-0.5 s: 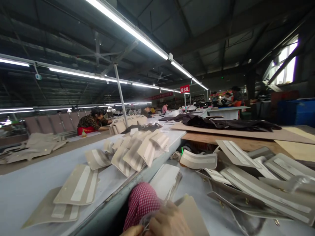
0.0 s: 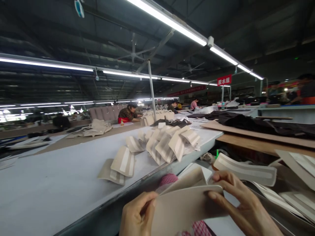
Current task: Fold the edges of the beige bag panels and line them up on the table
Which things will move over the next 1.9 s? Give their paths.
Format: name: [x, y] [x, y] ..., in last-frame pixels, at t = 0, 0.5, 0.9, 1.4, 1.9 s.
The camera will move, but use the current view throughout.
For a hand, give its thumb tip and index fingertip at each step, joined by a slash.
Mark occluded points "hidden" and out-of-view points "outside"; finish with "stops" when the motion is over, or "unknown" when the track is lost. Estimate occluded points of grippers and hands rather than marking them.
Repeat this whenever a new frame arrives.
beige bag panel: [185, 206] [183, 213] [172, 210] [179, 209] [179, 217]
left hand: [157, 197]/[162, 199] [156, 206]/[165, 207] [156, 203]/[165, 207] [161, 210]/[171, 210] [163, 213]/[172, 212]
right hand: [211, 189]/[211, 192] [208, 200]/[201, 189] [186, 210]/[186, 216] [182, 200]/[188, 208] [180, 195]/[185, 205]

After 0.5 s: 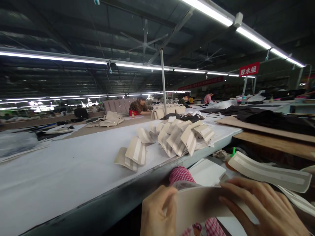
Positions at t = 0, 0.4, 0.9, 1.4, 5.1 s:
beige bag panel: [198, 205] [186, 200] [192, 201] [192, 208] [221, 210]
left hand: [170, 194]/[179, 196] [168, 191]/[177, 196] [174, 198]/[184, 200] [176, 201]/[185, 202] [185, 208]/[195, 205]
right hand: [228, 197]/[219, 185] [202, 203]/[200, 208] [198, 192]/[202, 201] [195, 187]/[198, 198] [236, 189]/[240, 200]

